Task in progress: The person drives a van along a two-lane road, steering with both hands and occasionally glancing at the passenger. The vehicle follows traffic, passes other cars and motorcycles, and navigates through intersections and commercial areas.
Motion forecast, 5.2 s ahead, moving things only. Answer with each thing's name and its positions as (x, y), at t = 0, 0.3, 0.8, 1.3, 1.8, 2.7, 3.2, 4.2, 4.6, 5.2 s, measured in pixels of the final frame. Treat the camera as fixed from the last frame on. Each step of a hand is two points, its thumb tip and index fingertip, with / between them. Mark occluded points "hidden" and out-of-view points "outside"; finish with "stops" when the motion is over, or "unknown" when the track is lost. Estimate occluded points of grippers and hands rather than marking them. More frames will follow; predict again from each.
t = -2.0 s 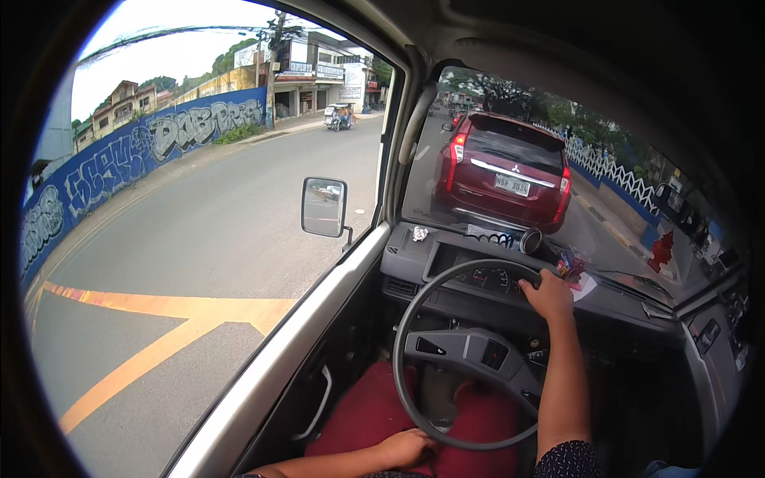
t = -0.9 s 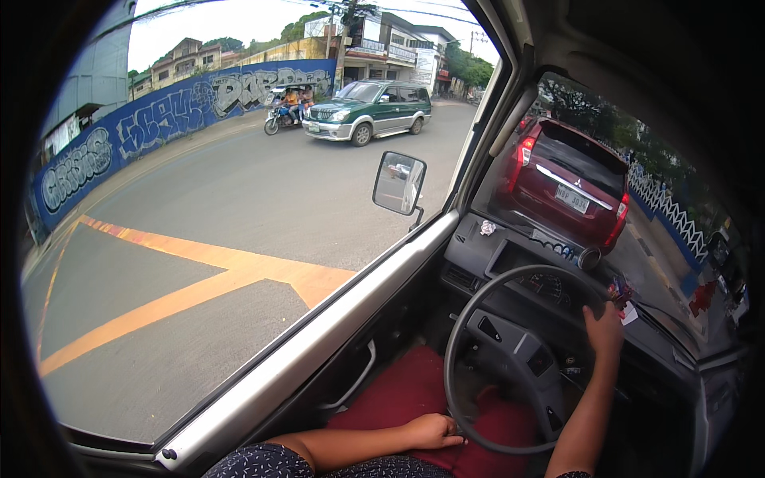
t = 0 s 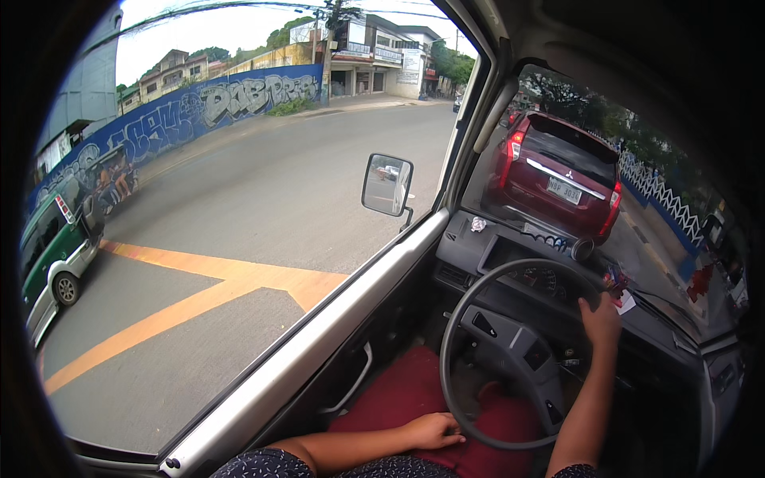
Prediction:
left hand: (463, 441)/(455, 436) (456, 439)/(460, 433) (446, 439)/(451, 435) (447, 440)/(454, 436) (449, 439)/(454, 434) (428, 436)/outside (466, 452)/outside (537, 437)/(530, 471) (444, 401)/outside (557, 375)/(572, 433)
right hand: (584, 301)/(604, 295) (582, 303)/(600, 301) (577, 301)/(596, 303) (578, 302)/(595, 304) (579, 303)/(598, 302) (579, 301)/(599, 299) (579, 300)/(598, 301) (578, 301)/(598, 300) (575, 303)/(595, 304) (573, 304)/(591, 309)

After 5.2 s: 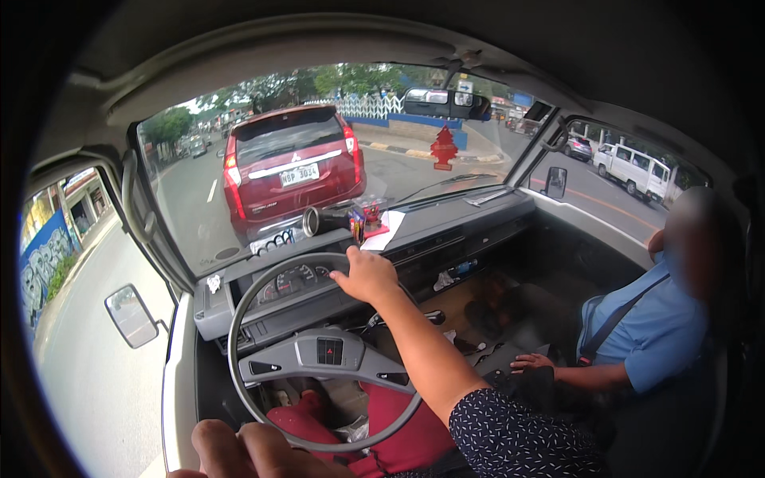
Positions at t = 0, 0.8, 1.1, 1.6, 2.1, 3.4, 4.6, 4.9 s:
left hand: outside outside/(296, 366) (227, 455)/(217, 442) (330, 477)/(282, 451) (318, 459)/(280, 432) (305, 458)/(279, 436) (291, 456)/(270, 440) (292, 456)/(270, 440)

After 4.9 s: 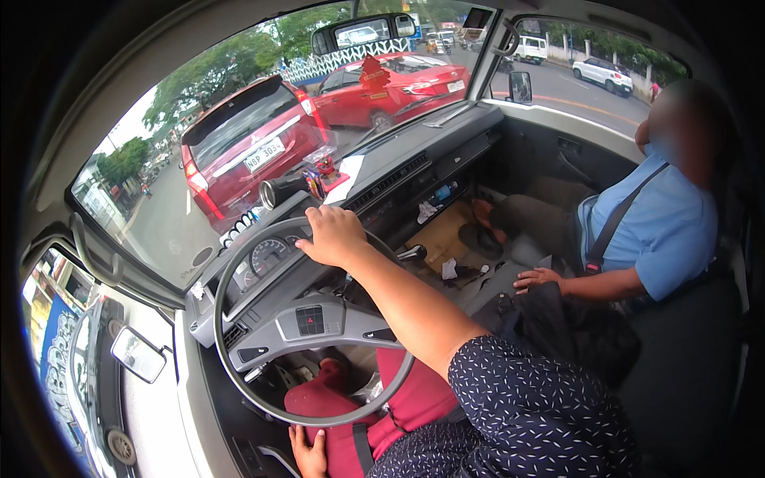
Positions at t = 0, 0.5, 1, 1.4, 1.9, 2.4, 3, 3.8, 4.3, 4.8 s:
gear shift lever with black knob: (411, 253) (411, 253) (411, 253) (411, 253) (411, 253) (411, 253) (411, 253) (404, 255) (392, 261) (406, 279)
right hand: (301, 244)/(314, 217) (302, 244)/(314, 216) (300, 245)/(314, 216) (304, 243)/(316, 213) (304, 243)/(318, 217) (305, 242)/(317, 215) (304, 242)/(317, 215) (410, 246)/(423, 247) (432, 222)/(409, 237) (423, 238)/(422, 272)

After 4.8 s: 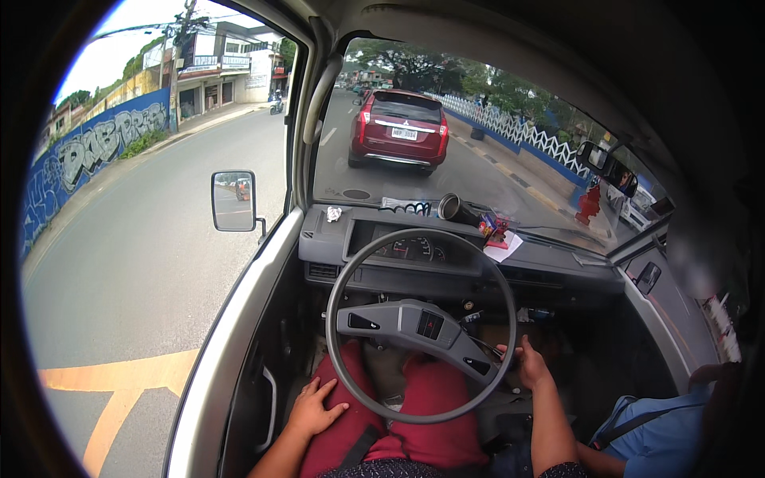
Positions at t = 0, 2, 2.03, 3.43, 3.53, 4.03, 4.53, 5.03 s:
left hand: (348, 408)/(333, 381) (339, 410)/(325, 382) (340, 409)/(325, 382) (336, 404)/(319, 379) stops
right hand: (527, 335)/(505, 356) (400, 240)/(429, 237) (402, 241)/(431, 237) (379, 251)/(410, 232) (381, 249)/(412, 232) (385, 248)/(416, 232) (423, 246)/(446, 231) (462, 274)/(490, 250)

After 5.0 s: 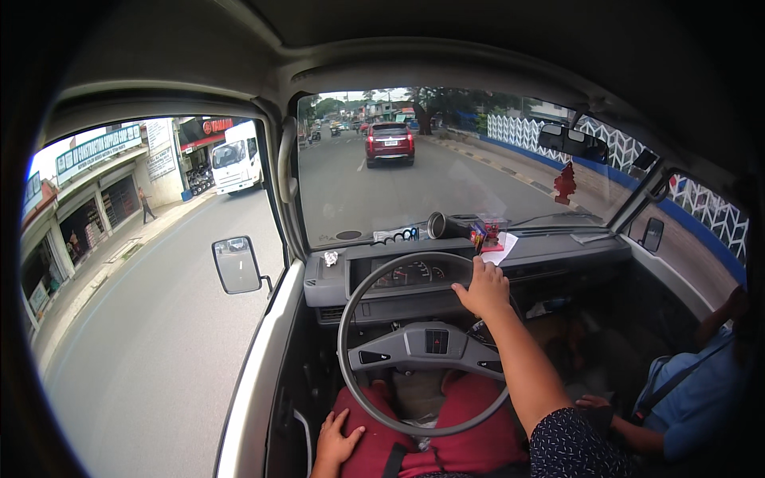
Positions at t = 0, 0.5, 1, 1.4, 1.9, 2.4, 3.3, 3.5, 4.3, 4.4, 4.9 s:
right hand: (457, 287)/(480, 258) (492, 344)/(525, 299) (492, 302)/(519, 264) (485, 291)/(503, 286) (480, 283)/(498, 282) (480, 284)/(497, 284) (488, 293)/(504, 294) (488, 293)/(504, 294) (485, 290)/(502, 290) stops

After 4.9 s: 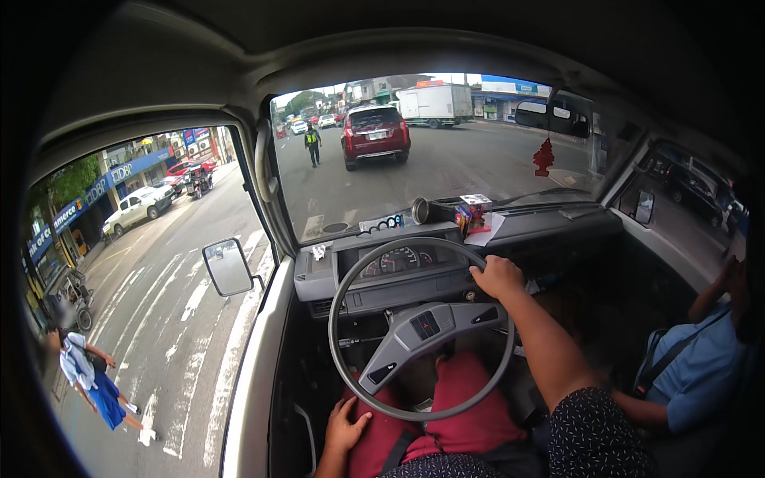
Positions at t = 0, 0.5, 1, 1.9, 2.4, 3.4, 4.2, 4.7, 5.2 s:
left hand: (370, 416)/(352, 399) (333, 337)/(329, 329) (343, 340)/(346, 340) (338, 349)/(343, 351) (350, 358)/(354, 359) (345, 351)/(352, 354) (347, 359)/(351, 361) (343, 352)/(349, 353) (342, 349)/(348, 350)

